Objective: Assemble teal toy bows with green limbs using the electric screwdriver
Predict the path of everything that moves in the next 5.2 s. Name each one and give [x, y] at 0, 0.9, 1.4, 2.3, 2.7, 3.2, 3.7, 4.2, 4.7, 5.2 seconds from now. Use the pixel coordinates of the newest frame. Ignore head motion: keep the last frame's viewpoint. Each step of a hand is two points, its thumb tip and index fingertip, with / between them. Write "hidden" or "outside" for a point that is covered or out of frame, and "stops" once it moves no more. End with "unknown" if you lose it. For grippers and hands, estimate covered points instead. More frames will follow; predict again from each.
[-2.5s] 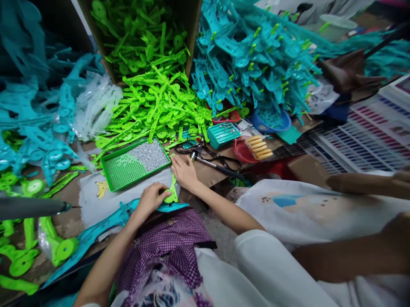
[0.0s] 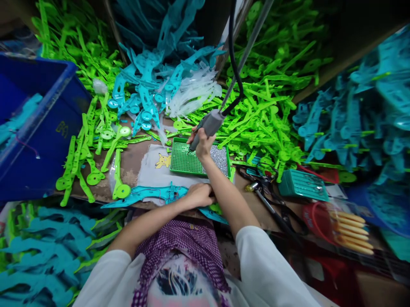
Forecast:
grey electric screwdriver: [207, 128] [277, 148] [273, 146] [268, 146] [295, 141] [221, 130] [225, 131] [305, 195] [283, 181] [278, 179]
right hand: [199, 126]/[191, 130] [274, 146]/[256, 145] [271, 146]/[255, 145] [264, 145]/[252, 150] [273, 142]/[251, 137] [215, 131]/[207, 135] [219, 130]/[209, 132] [303, 203]/[267, 182] [282, 188]/[258, 177] [273, 185]/[254, 177]

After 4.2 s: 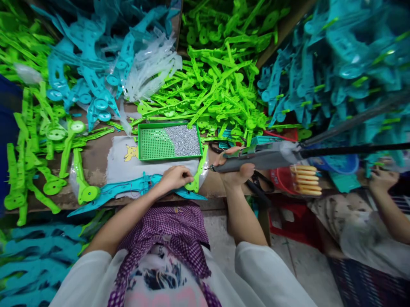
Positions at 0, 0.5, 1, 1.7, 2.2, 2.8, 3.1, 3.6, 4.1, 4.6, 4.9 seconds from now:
grey electric screwdriver: [259, 159] [244, 150] [240, 150] [182, 110] [177, 106] [172, 107] [185, 99] [247, 176] [231, 180] [219, 169] [196, 106]
left hand: [192, 179]/[191, 179] [192, 179]/[191, 179] [192, 179]/[191, 179] [192, 180]/[191, 179] [193, 180]/[191, 179] [192, 180]/[191, 179] [192, 179]/[191, 178] [194, 176]/[193, 176] [194, 177]/[193, 177] [194, 176]/[192, 176] [179, 184]/[181, 177]
right hand: [251, 167]/[225, 153] [237, 157]/[220, 150] [230, 156]/[217, 152] [170, 109]/[163, 117] [166, 108]/[160, 115] [162, 108]/[159, 116] [175, 99]/[165, 99] [234, 191]/[214, 173] [219, 189]/[205, 175] [203, 178]/[199, 170] [177, 148]/[180, 141]

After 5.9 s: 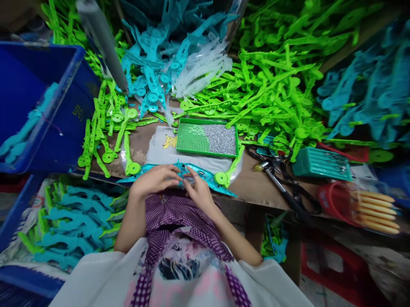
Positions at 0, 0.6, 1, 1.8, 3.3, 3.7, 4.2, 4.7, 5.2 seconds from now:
left hand: [179, 178]/[184, 177] [185, 169]/[185, 168] [180, 155]/[182, 154] [167, 174]/[180, 168] [180, 171]/[180, 169] [181, 174]/[184, 174] [182, 163]/[179, 165] [180, 175]/[184, 176] [184, 166]/[185, 167]
right hand: [184, 181]/[184, 167] [205, 189]/[201, 182] [209, 184]/[208, 174] [180, 188]/[176, 185] [181, 157]/[176, 157] [178, 159]/[174, 164] [173, 178]/[176, 166] [181, 160]/[181, 166] [190, 173]/[188, 170]

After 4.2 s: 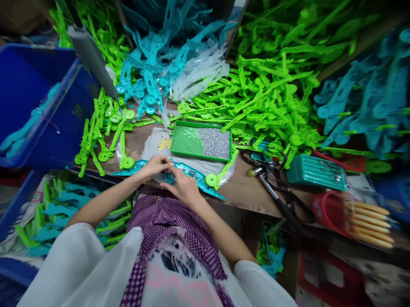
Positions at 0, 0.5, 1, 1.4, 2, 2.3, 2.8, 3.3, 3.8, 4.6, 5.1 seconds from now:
left hand: [175, 164]/[172, 166] [173, 176]/[177, 177] [177, 168]/[178, 168] [176, 169]/[177, 166] [177, 168]/[176, 169] [177, 167]/[174, 168] [177, 170]/[178, 167] [174, 168]/[176, 167] [174, 168]/[175, 171] [173, 167]/[173, 170] [177, 171]/[178, 168]
right hand: [165, 178]/[169, 167] [174, 161]/[174, 167] [181, 175]/[181, 171] [177, 168]/[176, 166] [179, 167]/[176, 165] [179, 167]/[177, 163] [181, 167]/[180, 165] [180, 166]/[181, 167] stops

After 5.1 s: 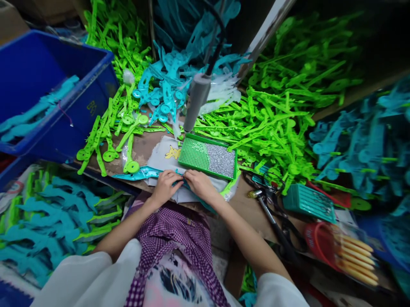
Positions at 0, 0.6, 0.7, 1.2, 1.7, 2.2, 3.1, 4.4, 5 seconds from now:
left hand: [182, 182]/[183, 179] [179, 190]/[184, 182] [177, 186]/[182, 179] [183, 186]/[181, 184] [184, 181]/[179, 184] [183, 178]/[180, 176] [183, 180]/[184, 180] [183, 179]/[191, 183] [182, 180]/[188, 185]
right hand: [185, 179]/[184, 180] [183, 177]/[184, 180] [182, 177]/[184, 180] [182, 177]/[184, 180] [183, 177]/[184, 179] [186, 184]/[181, 177] [191, 186]/[187, 183] [197, 188]/[197, 186] [196, 188]/[194, 186]

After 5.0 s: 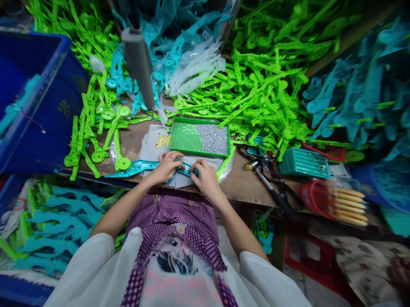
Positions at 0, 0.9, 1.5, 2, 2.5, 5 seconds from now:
left hand: [177, 166]/[184, 170] [176, 165]/[174, 160] [174, 167]/[173, 167] [176, 165]/[176, 161] stops
right hand: [191, 172]/[190, 170] [186, 172]/[182, 166] [181, 175]/[176, 166] [181, 173]/[176, 165] [181, 173]/[177, 166] [277, 158]/[278, 156]

